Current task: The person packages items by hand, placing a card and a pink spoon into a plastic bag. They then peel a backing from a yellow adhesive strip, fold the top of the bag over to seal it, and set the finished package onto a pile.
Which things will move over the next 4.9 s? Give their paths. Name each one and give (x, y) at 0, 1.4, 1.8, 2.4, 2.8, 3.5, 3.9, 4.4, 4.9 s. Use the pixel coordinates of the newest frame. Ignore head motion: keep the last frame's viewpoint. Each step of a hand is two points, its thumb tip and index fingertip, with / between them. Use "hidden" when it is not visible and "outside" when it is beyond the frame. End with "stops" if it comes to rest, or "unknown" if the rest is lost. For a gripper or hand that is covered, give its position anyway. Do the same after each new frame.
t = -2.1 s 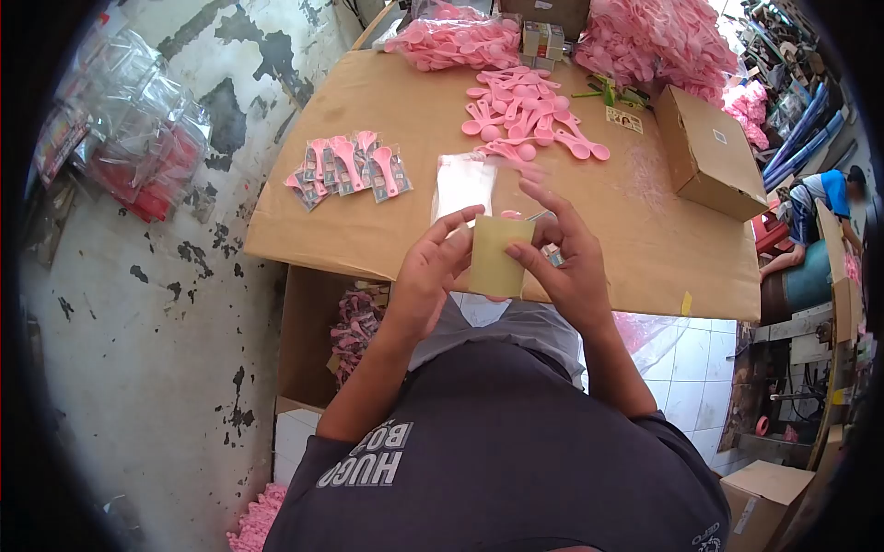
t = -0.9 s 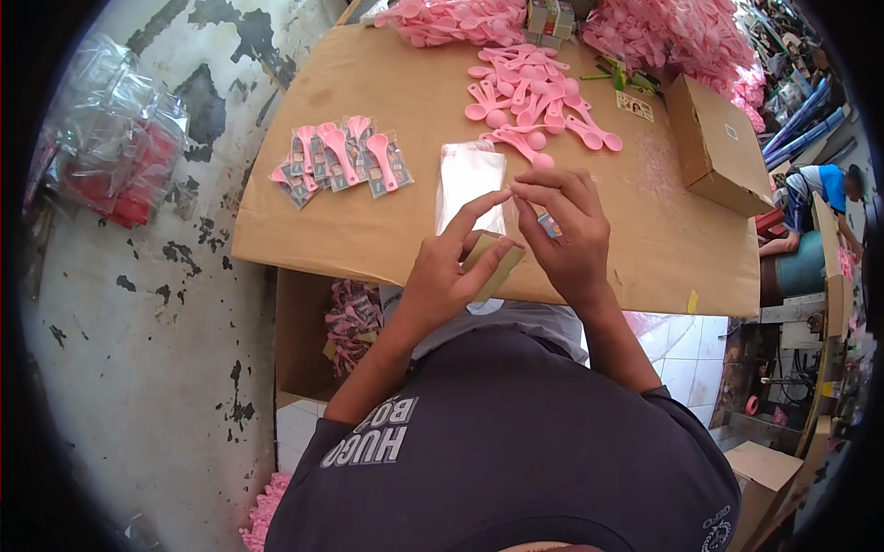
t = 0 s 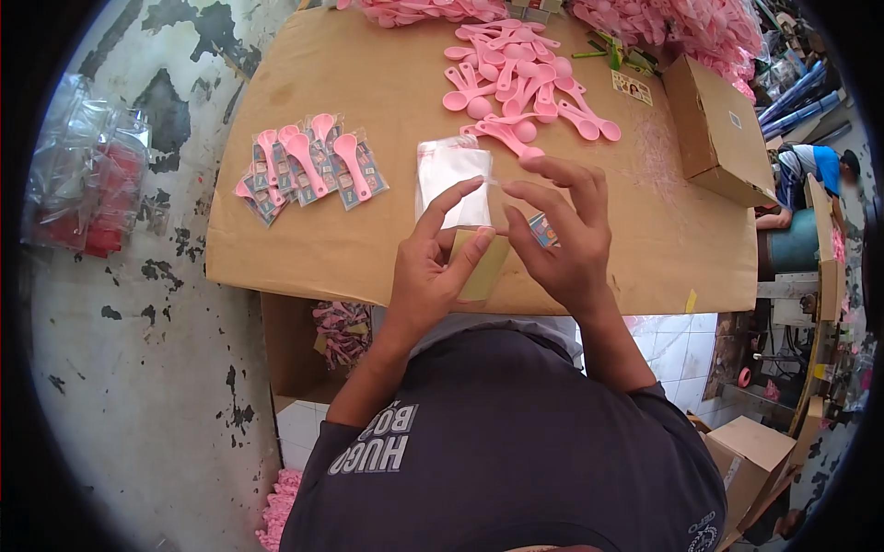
clear packet with card and pink spoon: (478, 259) (487, 253) (489, 266) (493, 264) (460, 222) (349, 164) stops
clear plastic bag: hidden hidden hidden hidden hidden (452, 211) (447, 211) (428, 208) (352, 208)
blue printed card: hidden hidden hidden hidden hidden (558, 240) (584, 223) (532, 217) (469, 234)
left hand: (486, 234)/(473, 181) (473, 228)/(479, 208) (465, 237)/(470, 225) (477, 245)/(473, 216) (458, 239)/(454, 203) (435, 216)/(415, 214) (426, 212)/(417, 217) (412, 201)/(415, 199) (345, 206)/(341, 193)
right hand: (519, 204)/(515, 182) (516, 223)/(507, 217) (521, 225)/(510, 223) (512, 247)/(511, 228) (514, 250)/(525, 200) (566, 241)/(590, 228) (580, 225)/(595, 232) (545, 205)/(523, 214) (472, 238)/(476, 239)

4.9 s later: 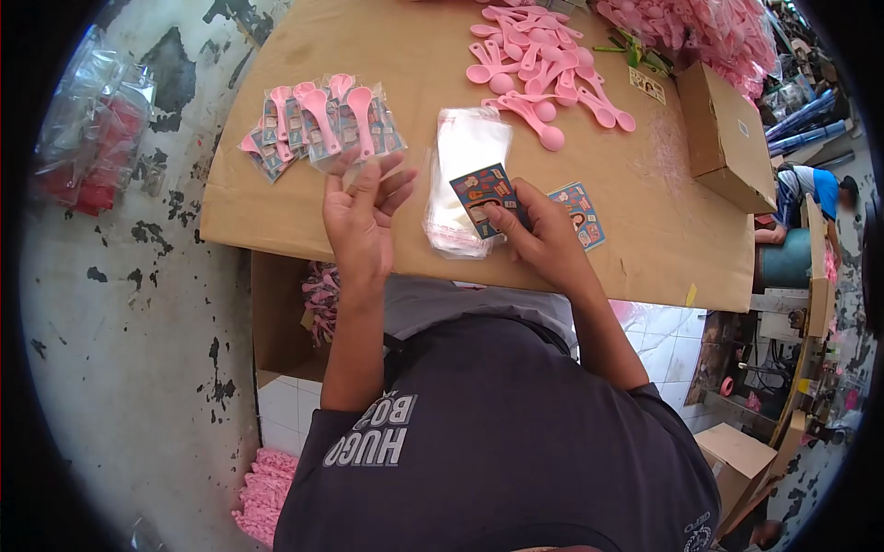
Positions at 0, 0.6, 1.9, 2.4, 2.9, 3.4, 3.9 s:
clear plastic bag: (370, 163) (432, 172) (482, 189) (483, 208) (470, 211) (431, 237) (385, 220)
blue printed card: (489, 200) (520, 192) (488, 195) (488, 215) (463, 206) (422, 227) (377, 217)
left hand: (364, 159)/(360, 148) (446, 166)/(442, 148) (491, 182)/(469, 130) (453, 164)/(448, 110) (475, 191)/(478, 132) (428, 204)/(451, 163) (355, 187)/(379, 161)
right hand: (493, 204)/(495, 206) (524, 197)/(515, 200) (512, 208)/(500, 200) (511, 222)/(507, 224) (489, 216)/(509, 206) (473, 261)/(487, 236) (549, 107)/(544, 90)

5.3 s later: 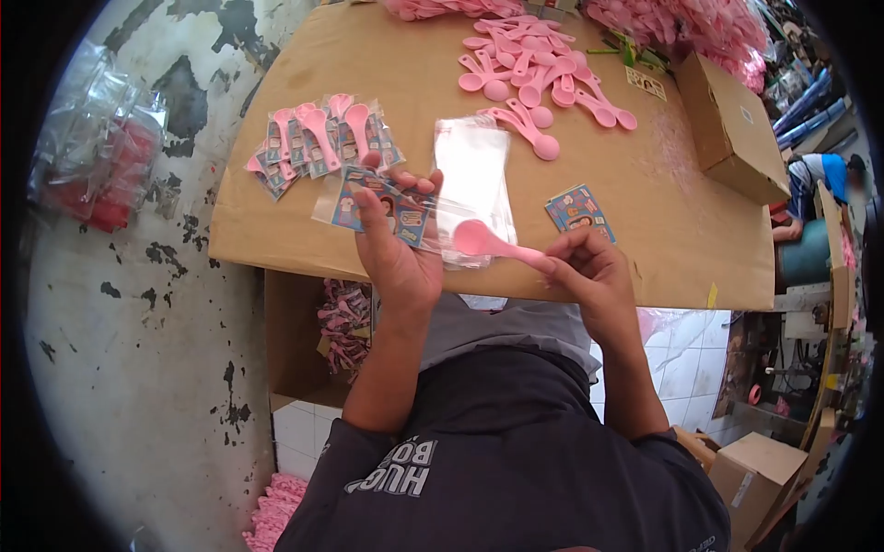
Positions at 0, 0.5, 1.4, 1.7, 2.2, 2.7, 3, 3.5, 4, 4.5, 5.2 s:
clear plastic bag: (391, 213) (462, 232) (522, 233) (498, 250) (508, 271) (499, 269) (492, 267) (512, 270) (509, 286) (473, 220) (358, 143)
blue printed card: (383, 208) (453, 230) (513, 237) (496, 258) (508, 278) (497, 277) (493, 271) (511, 275) (509, 290) (478, 221) (363, 144)
pink plastic spoon: (500, 247) (454, 216) (545, 209) (500, 216) (502, 230) (505, 245) (504, 245) (503, 245) (502, 245) (460, 211) (354, 140)
left hand: (352, 192)/(377, 152) (440, 199)/(472, 175) (432, 193)/(467, 166) (499, 218)/(505, 191) (519, 254)/(510, 190) (508, 254)/(507, 216) (484, 236)/(491, 218) (484, 240)/(497, 223) (468, 258)/(471, 244) (459, 236)/(462, 202) (434, 186)/(420, 180)
right hand: (549, 255)/(554, 246) (507, 255)/(526, 225) (541, 242)/(541, 201) (518, 243)/(529, 190) (538, 201)/(538, 179) (662, 169)/(665, 161) (555, 224)/(547, 218) (548, 227)/(533, 222) (542, 242)/(533, 249) (518, 248)/(534, 194) (582, 217)/(608, 205)

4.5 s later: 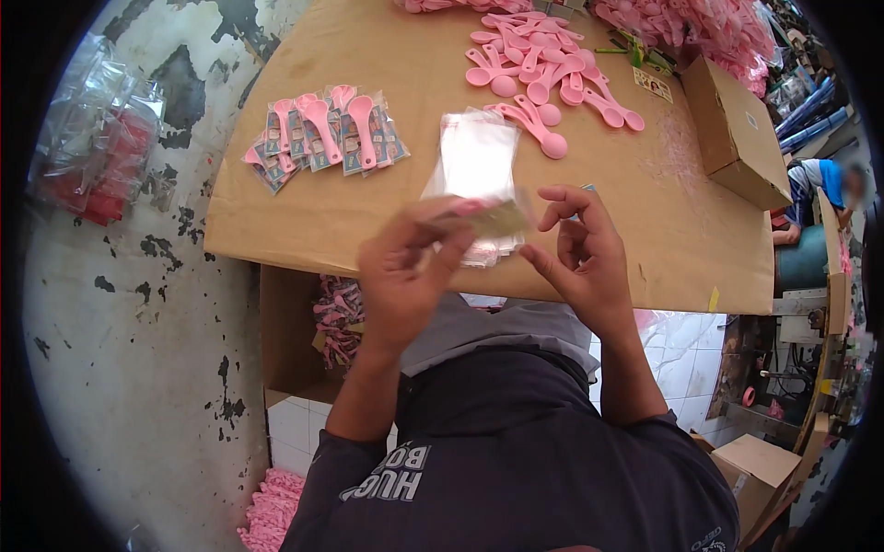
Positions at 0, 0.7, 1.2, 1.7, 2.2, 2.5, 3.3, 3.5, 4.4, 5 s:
clear plastic bag: (481, 218) (362, 135) stops
blue printed card: (486, 219) (366, 136) stops
pink plastic spoon: (467, 208) (357, 133) stops
clear plastic bag: hidden (470, 186) (440, 157) (407, 137) (405, 179) (434, 180) (474, 227) (474, 232) (500, 248) (506, 242)
blue printed card: (588, 221) (585, 222) (625, 197) (490, 223) (494, 220) (515, 206) (524, 242) (519, 264) (521, 270) (520, 239)
left hand: (470, 235)/(473, 200) (440, 182)/(425, 175) (430, 174)/(430, 175) (414, 174)/(422, 174) (413, 183)/(417, 167) (446, 194)/(452, 170) (490, 227)/(493, 198) (490, 237)/(492, 203) (490, 227)/(523, 201) (486, 194)/(472, 131)
right hand: (528, 248)/(545, 194) (589, 217)/(615, 206) (629, 188)/(627, 193) (496, 219)/(505, 215) (505, 228)/(505, 223) (521, 211)/(512, 210) (547, 237)/(541, 231) (543, 259)/(540, 252) (551, 267)/(561, 263) (530, 254)/(524, 244)

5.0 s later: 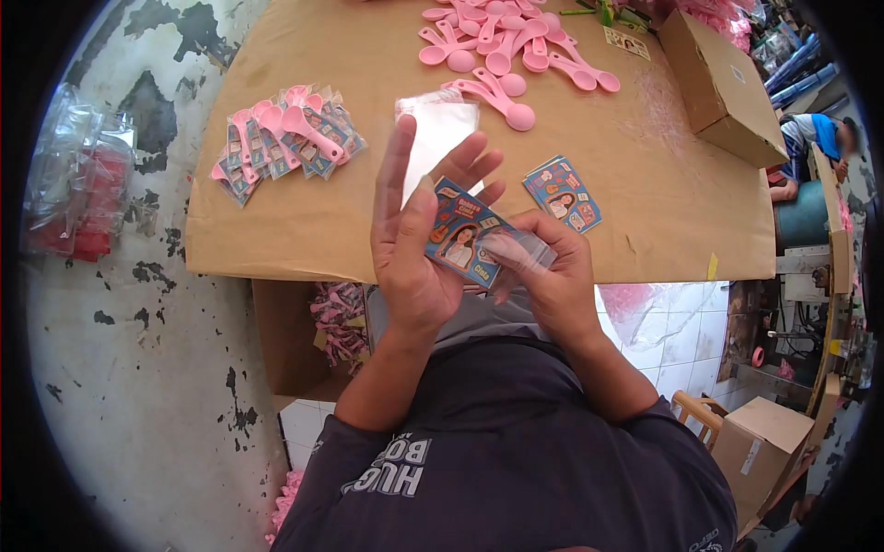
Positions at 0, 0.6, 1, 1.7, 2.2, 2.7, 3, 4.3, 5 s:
clear plastic bag: (463, 232) (465, 230) (384, 231) (380, 242) (339, 216) (371, 213) (434, 217) (510, 222) (483, 260)
blue printed card: (463, 233) (439, 217) (366, 221) (363, 232) (318, 215) (355, 210) (428, 218) (507, 228) (481, 270)
pink plastic spoon: (499, 101) (499, 101) (499, 101) (470, 86) (539, 183) (435, 221) (421, 208) (513, 217) (491, 226)
left hand: (428, 184)/(412, 116) (451, 203)/(462, 144) (318, 179)/(346, 143) (320, 198)/(347, 166) (258, 213)/(280, 167) (293, 203)/(319, 153) (357, 180)/(396, 145) (419, 180)/(443, 147) (493, 228)/(473, 164)
right hand: (494, 241)/(488, 229) (492, 226)/(520, 214) (520, 248)/(519, 234) (466, 83)/(455, 65) (572, 154)/(566, 142) (504, 225)/(490, 209) (486, 237)/(489, 213) (510, 236)/(503, 201) (514, 187)/(521, 151)

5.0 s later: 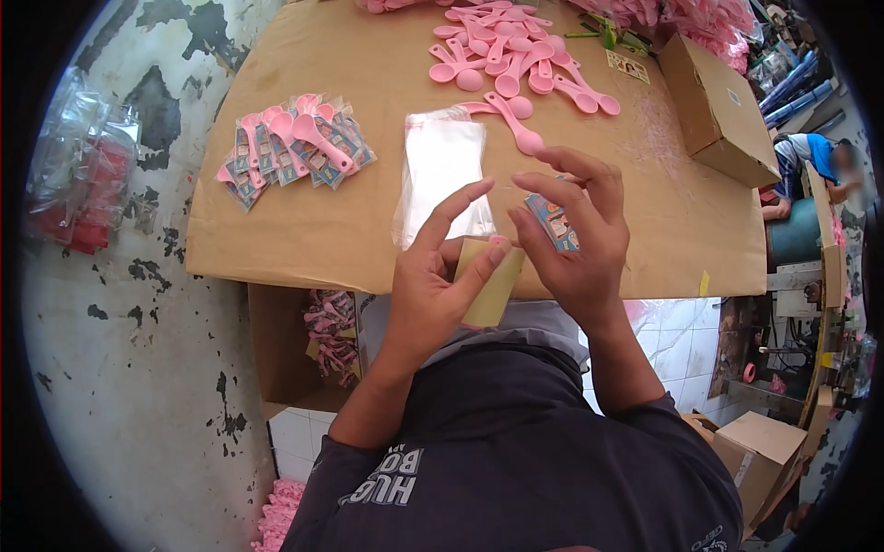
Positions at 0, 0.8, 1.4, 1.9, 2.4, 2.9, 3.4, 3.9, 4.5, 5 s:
clear plastic bag: (326, 144) (326, 144) (326, 144) (326, 144) (326, 144) (326, 144) (323, 147) (305, 131) stops
blue printed card: (330, 145) (330, 145) (330, 145) (330, 145) (330, 145) (330, 145) (327, 154) (306, 135) stops
pink plastic spoon: (320, 142) (320, 142) (320, 142) (320, 142) (320, 142) (320, 142) (315, 135) (301, 118) (306, 125) (306, 125)
clear plastic bag: (488, 273) (489, 272) (484, 260) (506, 270) (493, 282) (470, 227) (350, 125) stops
blue printed card: (486, 283) (489, 280) (482, 264) (506, 274) (492, 287) (475, 228) (351, 129) stops
pink plastic spoon: (497, 241) (497, 246) (489, 224) (504, 236) (488, 236) (466, 201) (351, 121) stops
clear plastic bag: hidden hidden hidden hidden hidden hidden (441, 189) (441, 189) (433, 190) (356, 159)
blue printed card: (555, 221) (555, 221) (555, 221) (555, 221) (555, 221) (555, 221) (555, 221) (555, 208) (592, 188) (600, 203)
left hand: (500, 243)/(483, 181) (498, 247)/(492, 213) (468, 234)/(477, 212) (469, 240)/(482, 233) (458, 249)/(457, 238) (455, 231)/(449, 193) (319, 179)/(323, 134) (346, 167)/(348, 137) (416, 188)/(403, 193) (354, 174)/(367, 170)
right hand: (521, 204)/(530, 172) (638, 166)/(641, 165) (519, 227)/(511, 217) (548, 231)/(538, 229) (514, 250)/(514, 243) (503, 251)/(520, 197) (587, 202)/(605, 190) (557, 219)/(588, 206) (577, 193)/(591, 201) (606, 191)/(588, 189)

